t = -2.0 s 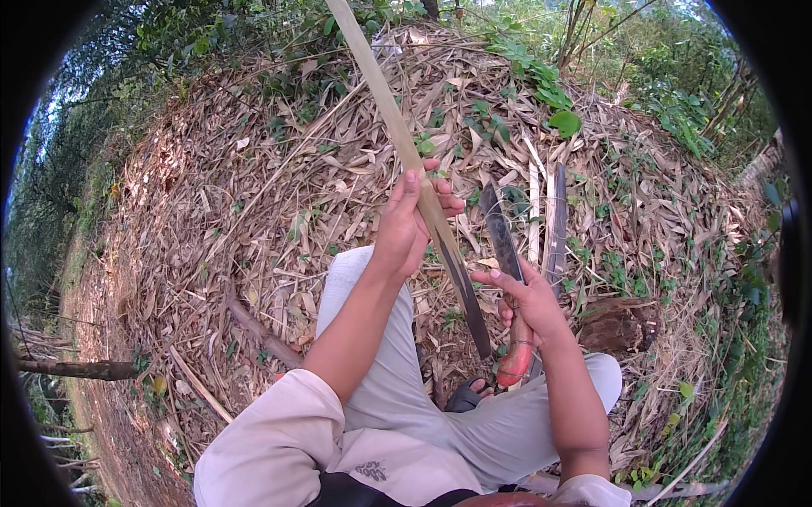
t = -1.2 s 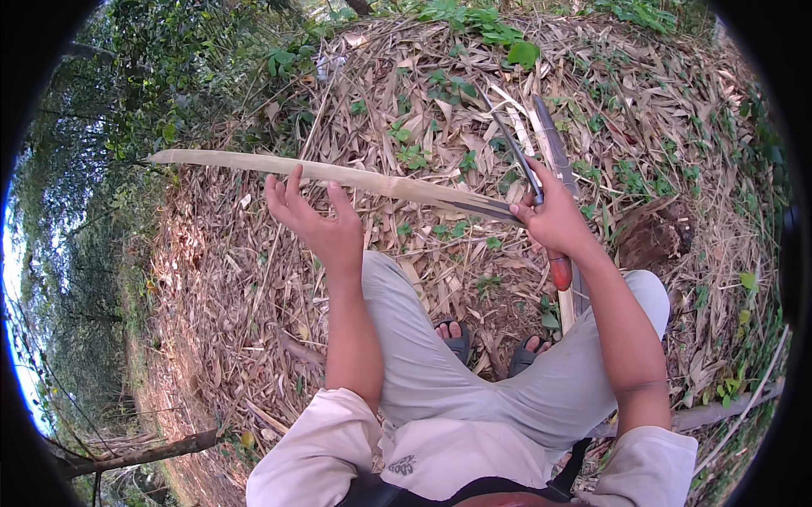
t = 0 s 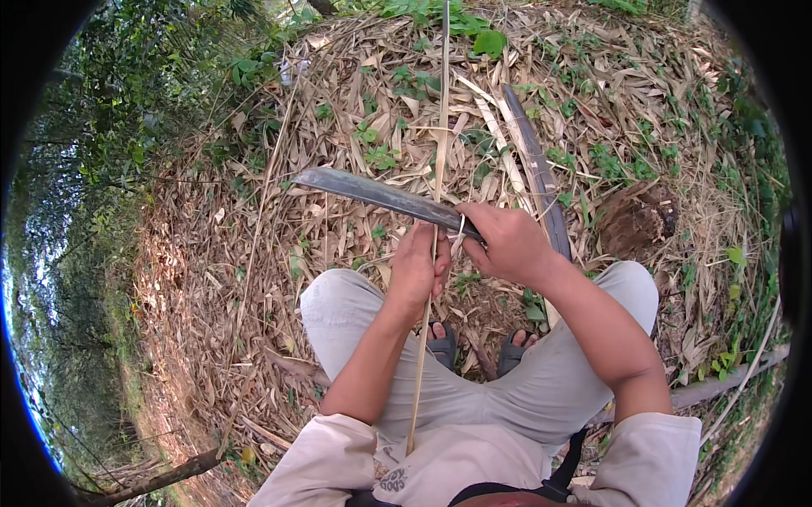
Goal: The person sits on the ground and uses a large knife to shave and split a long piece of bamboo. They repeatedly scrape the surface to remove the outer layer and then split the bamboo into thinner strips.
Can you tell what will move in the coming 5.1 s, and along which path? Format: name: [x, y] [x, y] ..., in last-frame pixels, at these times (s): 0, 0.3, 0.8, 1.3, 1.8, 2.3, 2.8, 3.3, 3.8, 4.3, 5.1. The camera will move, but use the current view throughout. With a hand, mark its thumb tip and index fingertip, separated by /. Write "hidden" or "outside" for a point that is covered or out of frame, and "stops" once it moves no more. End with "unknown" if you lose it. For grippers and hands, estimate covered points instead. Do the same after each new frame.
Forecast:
long pale bamboo strip: [439, 184] [433, 217] [447, 219] [453, 234] [354, 232] [317, 156] [272, 196] [292, 193] [327, 176] [355, 190] [349, 179]
machete with red handle: [425, 210] [426, 193] [443, 194] [471, 169] [437, 167] [455, 197] [437, 228] [447, 232] [442, 220] [461, 229] [437, 231]
left hand: [426, 218]/[442, 237] [421, 221]/[440, 244] [435, 219]/[452, 242] [450, 228]/[457, 215] [296, 228]/[354, 219] [155, 119]/[270, 89] [131, 155]/[236, 135] [150, 193]/[249, 155] [145, 193]/[263, 151] [131, 211]/[248, 200] [147, 186]/[263, 163]
right hand: [470, 235]/[465, 212] [476, 212]/[473, 195] [493, 198]/[492, 188] [497, 193]/[500, 191] [457, 202]/[466, 204] [456, 223]/[459, 219] [450, 273]/[448, 232] [454, 280]/[452, 253] [469, 274]/[468, 241] [477, 281]/[471, 257] [466, 272]/[468, 244]

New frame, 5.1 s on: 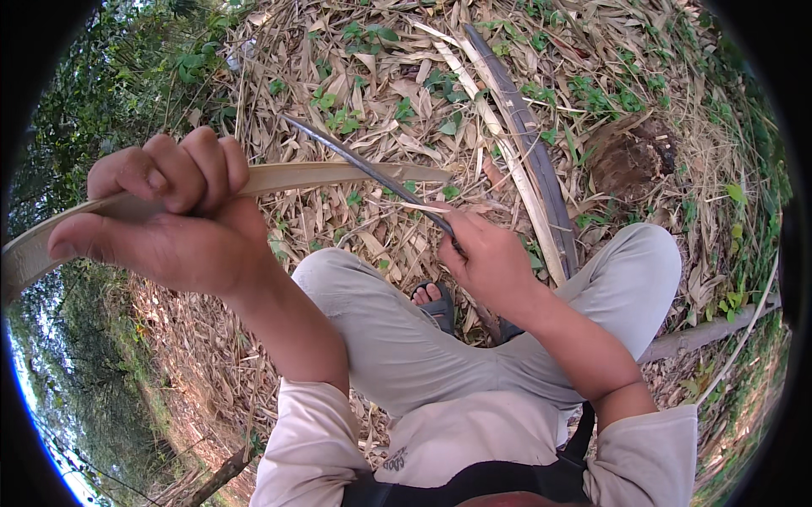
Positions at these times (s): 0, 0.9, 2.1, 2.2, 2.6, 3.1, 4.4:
long pale bamboo strip: [264, 177] [246, 187] [231, 200] [243, 189] [212, 226] [220, 213] [219, 199]
machete with red handle: [406, 195] [439, 179] [435, 180] [460, 191] [460, 193] [468, 202] [476, 201]
left hand: [61, 272]/[159, 194] [71, 270]/[157, 181] [82, 225]/[142, 187] [100, 205]/[135, 194] [64, 254]/[129, 193] [80, 239]/[142, 187] [89, 231]/[140, 189]
right hand: [447, 236]/[444, 204] [458, 219]/[465, 210] [453, 218]/[457, 207] [469, 215]/[476, 211] [458, 209]/[466, 218] [469, 210]/[477, 222] [476, 218]/[485, 226]

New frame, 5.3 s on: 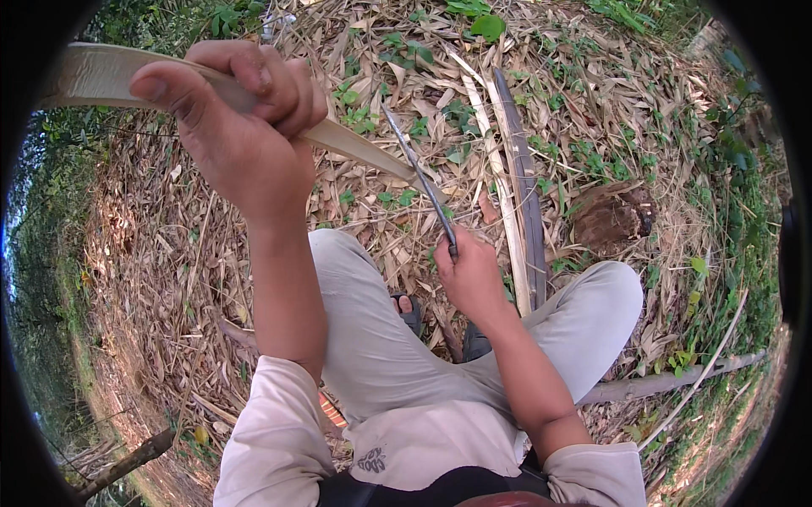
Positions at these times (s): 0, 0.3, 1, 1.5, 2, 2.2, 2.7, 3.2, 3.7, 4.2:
long pale bamboo strip: [325, 132] [331, 122] [331, 117] [336, 120] [317, 124] [310, 128] [313, 129] [307, 126] [306, 125] [313, 129]
machete with red handle: [434, 203] [437, 202] [420, 199] [429, 197] [412, 199] [445, 213] [455, 227] [436, 203] [425, 198] [451, 222]
left hand: [116, 113]/[258, 75] [122, 102]/[258, 66] [121, 106]/[257, 63] [130, 90]/[254, 76] [112, 108]/[236, 76] [111, 113]/[224, 91] [106, 112]/[233, 80] [108, 111]/[231, 79] [109, 111]/[230, 78] [110, 120]/[233, 84]

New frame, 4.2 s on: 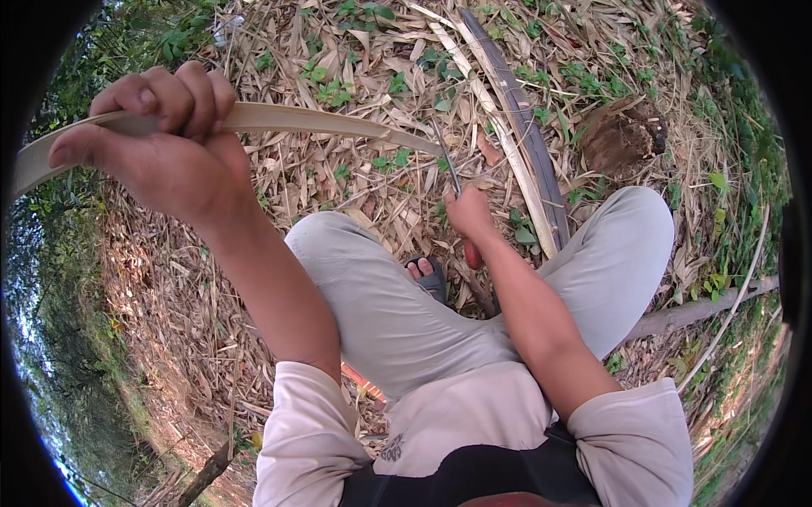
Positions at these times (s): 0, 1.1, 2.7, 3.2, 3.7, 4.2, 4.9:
long pale bamboo strip: [247, 117] [272, 113] [230, 116] [227, 111] [218, 122] stops
machete with red handle: [453, 172] [445, 165] [452, 174] [421, 143] [410, 150] [361, 160] [371, 154]
left hand: [51, 195]/[154, 106] [65, 204]/[172, 119] [62, 195]/[153, 115] [64, 176]/[154, 100] [61, 184]/[150, 108] [68, 163]/[145, 116] [79, 158]/[153, 125]
right hand: [448, 196]/[458, 202] [444, 193]/[454, 189] [452, 194]/[461, 189] [431, 176]/[439, 164] [421, 198]/[425, 162] [398, 220]/[401, 178] [404, 211]/[406, 175]

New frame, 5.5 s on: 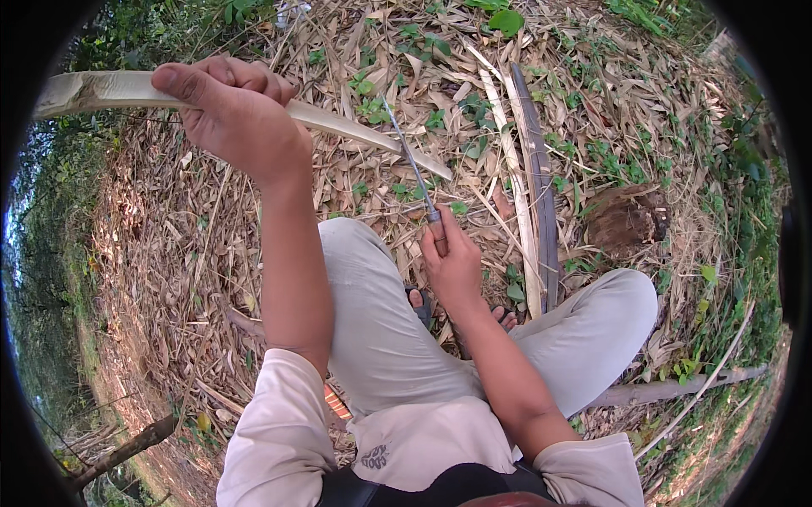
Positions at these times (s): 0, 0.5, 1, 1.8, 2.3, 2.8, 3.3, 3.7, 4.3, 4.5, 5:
long pale bamboo strip: [302, 112] [329, 105] [340, 103] [343, 109] [330, 107] [315, 106] [303, 108] [301, 114] [305, 111] stops
machete with red handle: [420, 180] [402, 175] [420, 174] [443, 193] [455, 211] [452, 200] [443, 187] [429, 175] [440, 175] [445, 199] [452, 199]
left hand: [146, 75]/[227, 82] [165, 66]/[255, 74] [183, 58]/[267, 74] [179, 58]/[259, 72] [168, 65]/[255, 71] [161, 70]/[238, 71] [157, 76]/[230, 80] [151, 85]/[224, 87] [158, 79]/[230, 83] [156, 81]/[226, 86] [157, 82]/[236, 84]
right hand: [423, 234]/[436, 205] [422, 239]/[433, 209] [427, 237]/[437, 211] [441, 224]/[453, 213] [452, 230]/[459, 231] [448, 219]/[458, 211] [448, 214]/[455, 205] [432, 211]/[442, 196] [438, 213]/[448, 199] [440, 226]/[450, 214] [454, 218]/[455, 213]

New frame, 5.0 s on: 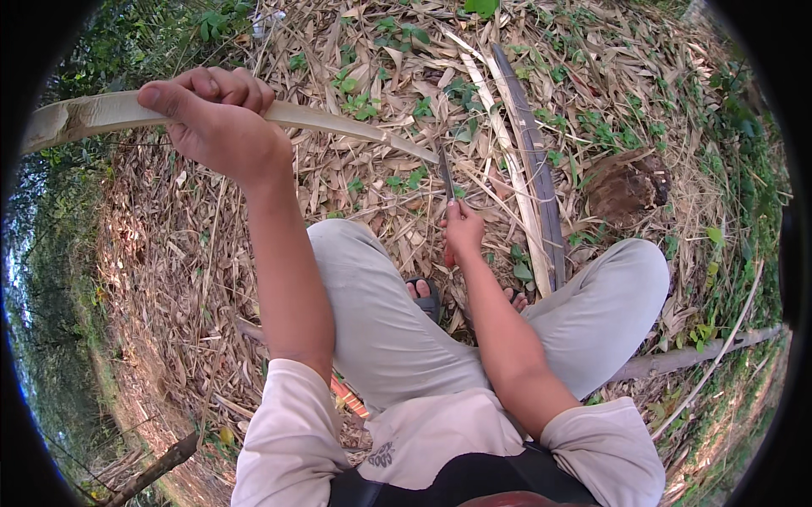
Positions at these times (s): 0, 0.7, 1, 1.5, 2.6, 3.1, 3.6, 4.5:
long pale bamboo strip: [284, 113] [270, 121] [215, 160] [291, 155] [484, 138] [489, 153] [471, 140] [451, 148]
machete with red handle: [448, 185] [455, 193] [451, 192] [492, 68] [542, 98] [551, 92] [442, 156] [425, 183]
left hand: [133, 103]/[211, 95] [117, 122]/[192, 108] [70, 252]/[116, 198] [142, 303]/[161, 262] [478, 157]/[494, 171] [484, 160]/[496, 170] [470, 161]/[478, 176] [452, 179]/[458, 205]
right hand: [452, 204]/[453, 199] [460, 202]/[454, 208] [454, 201]/[447, 213] [546, 63]/[495, 86] [566, 94]/[535, 109] [559, 163]/[548, 132] [500, 178]/[496, 157] [477, 153]/[480, 155]

